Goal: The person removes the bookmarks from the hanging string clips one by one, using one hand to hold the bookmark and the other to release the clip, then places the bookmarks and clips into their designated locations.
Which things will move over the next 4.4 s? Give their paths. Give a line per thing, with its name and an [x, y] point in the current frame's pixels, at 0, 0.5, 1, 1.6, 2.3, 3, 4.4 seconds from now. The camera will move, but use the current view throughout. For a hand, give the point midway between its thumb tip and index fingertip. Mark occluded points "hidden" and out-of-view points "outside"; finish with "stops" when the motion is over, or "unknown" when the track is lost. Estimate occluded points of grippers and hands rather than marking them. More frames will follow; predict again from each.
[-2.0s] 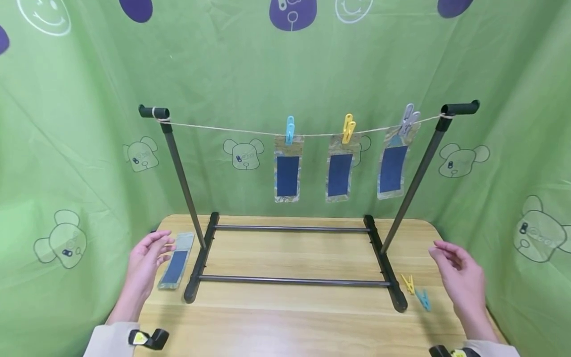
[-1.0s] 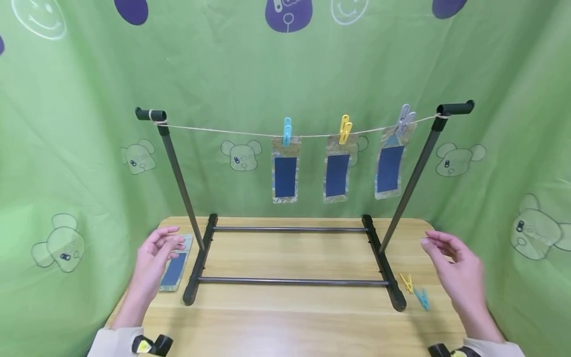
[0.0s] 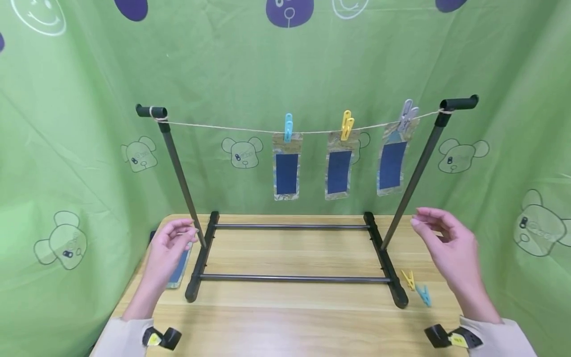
left hand: [209, 225] [214, 222] [222, 219] [228, 213] [241, 209] [257, 206] [272, 202]
right hand: [427, 216] [418, 207] [409, 196] [393, 183] [373, 166] [358, 152] [333, 136]

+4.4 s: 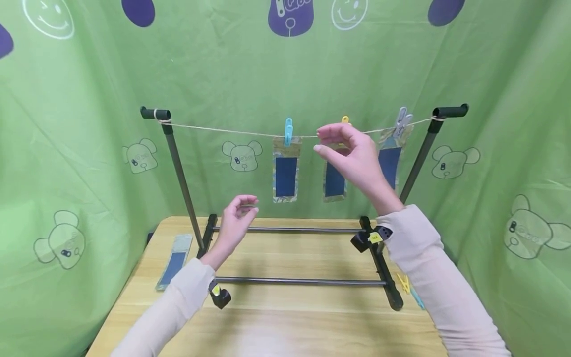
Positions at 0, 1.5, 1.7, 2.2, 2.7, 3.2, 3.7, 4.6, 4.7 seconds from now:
left hand: [271, 203] [282, 199] [284, 198] [288, 200] [289, 201] stops
right hand: [331, 140] [311, 130] [308, 129] [306, 130] [304, 129] [301, 125] [302, 129] [303, 124] [303, 124]

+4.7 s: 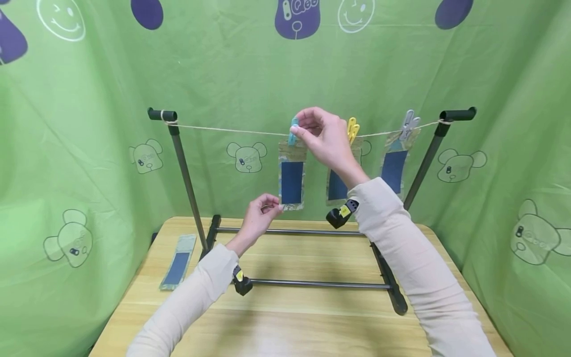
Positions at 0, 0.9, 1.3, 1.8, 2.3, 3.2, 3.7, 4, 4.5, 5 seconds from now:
blue bookmark in clear sleeve: [292, 178] [288, 176] [284, 177] [280, 178] [279, 179] [274, 184] [266, 191] [263, 193] [253, 198] [245, 203]
light blue clothespin: [294, 133] [296, 125] [299, 127] [304, 129] [308, 136] [332, 155] [344, 169] [347, 176] [359, 183] [374, 190]
left hand: [295, 205] [292, 204] [289, 205] [286, 207] [283, 209] [276, 217] [267, 223] [264, 225] [256, 230] [247, 236]
right hand: [309, 126] [314, 118] [317, 120] [321, 125] [325, 129] [346, 145] [357, 158] [359, 165] [372, 172] [386, 180]

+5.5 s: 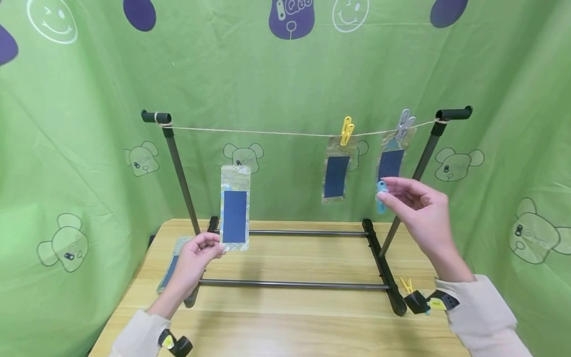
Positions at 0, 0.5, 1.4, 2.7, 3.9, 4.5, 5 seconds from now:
blue bookmark in clear sleeve: [235, 210] [226, 216] [209, 224] [165, 240] [168, 252] [168, 253] [169, 258]
light blue clothespin: [382, 197] [398, 206] [411, 217] [443, 245] [452, 264] [455, 273] [454, 282]
left hand: [238, 243] [228, 248] [212, 257] [170, 271] [169, 276] stops
right hand: [395, 189] [411, 197] [426, 208] [453, 235] [464, 253] [463, 261] [461, 270]

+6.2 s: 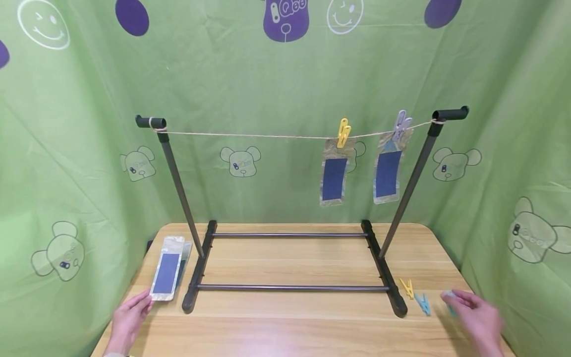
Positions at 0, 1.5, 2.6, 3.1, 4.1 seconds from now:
blue bookmark in clear sleeve: [168, 269] [173, 276] stops
light blue clothespin: [451, 302] [439, 318] [442, 328] stops
right hand: [460, 289] [446, 303] [446, 314] [448, 319] [451, 312]

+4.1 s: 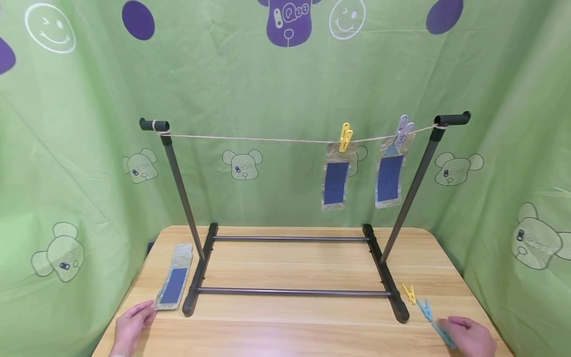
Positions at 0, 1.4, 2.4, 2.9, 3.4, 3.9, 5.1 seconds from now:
left hand: [172, 302] [163, 276] [170, 262] [178, 256] [185, 251] [196, 245] [230, 231]
right hand: [454, 318] [460, 284] [450, 263] [448, 256] [447, 249] [445, 241] [424, 208]

